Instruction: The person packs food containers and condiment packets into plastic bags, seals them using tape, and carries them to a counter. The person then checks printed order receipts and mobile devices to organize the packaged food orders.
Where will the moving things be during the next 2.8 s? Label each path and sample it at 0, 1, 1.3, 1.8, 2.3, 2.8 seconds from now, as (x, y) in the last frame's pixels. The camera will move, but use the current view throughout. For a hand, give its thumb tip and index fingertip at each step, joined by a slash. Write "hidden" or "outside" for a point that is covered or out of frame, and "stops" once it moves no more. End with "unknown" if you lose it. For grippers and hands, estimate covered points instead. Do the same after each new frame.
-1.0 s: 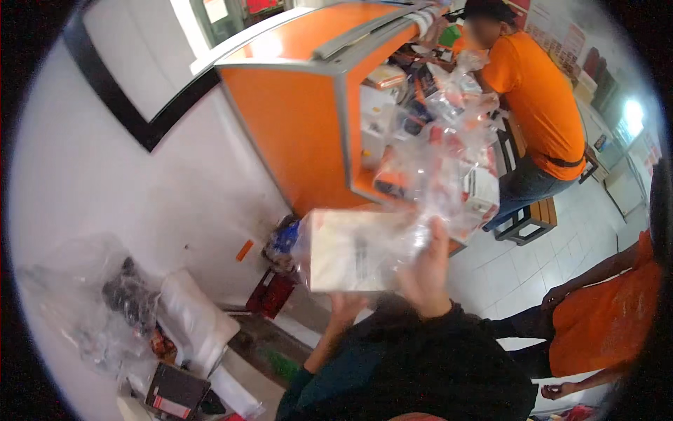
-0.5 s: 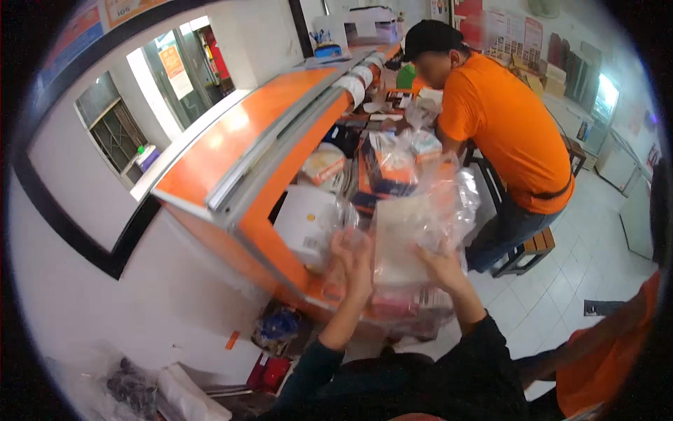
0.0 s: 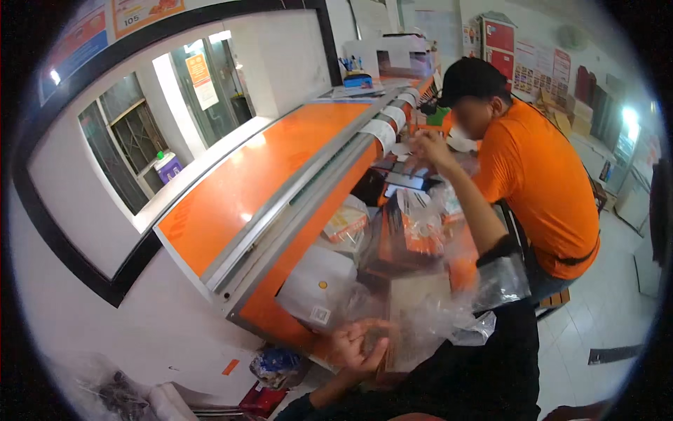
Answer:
white printed order receipt: hidden (441, 362) (394, 381) (385, 354) (404, 329) (397, 334)
left hand: (380, 335)/(352, 320) (409, 360)/(321, 309) (374, 369)/(304, 319) (376, 312)/(389, 292) (403, 274)/(412, 252) (382, 269)/(381, 240)
right hand: (409, 134)/(412, 135) (423, 405)/(428, 390) (395, 403)/(404, 374) (388, 382)/(405, 340) (399, 381)/(452, 337) (406, 390)/(424, 365)

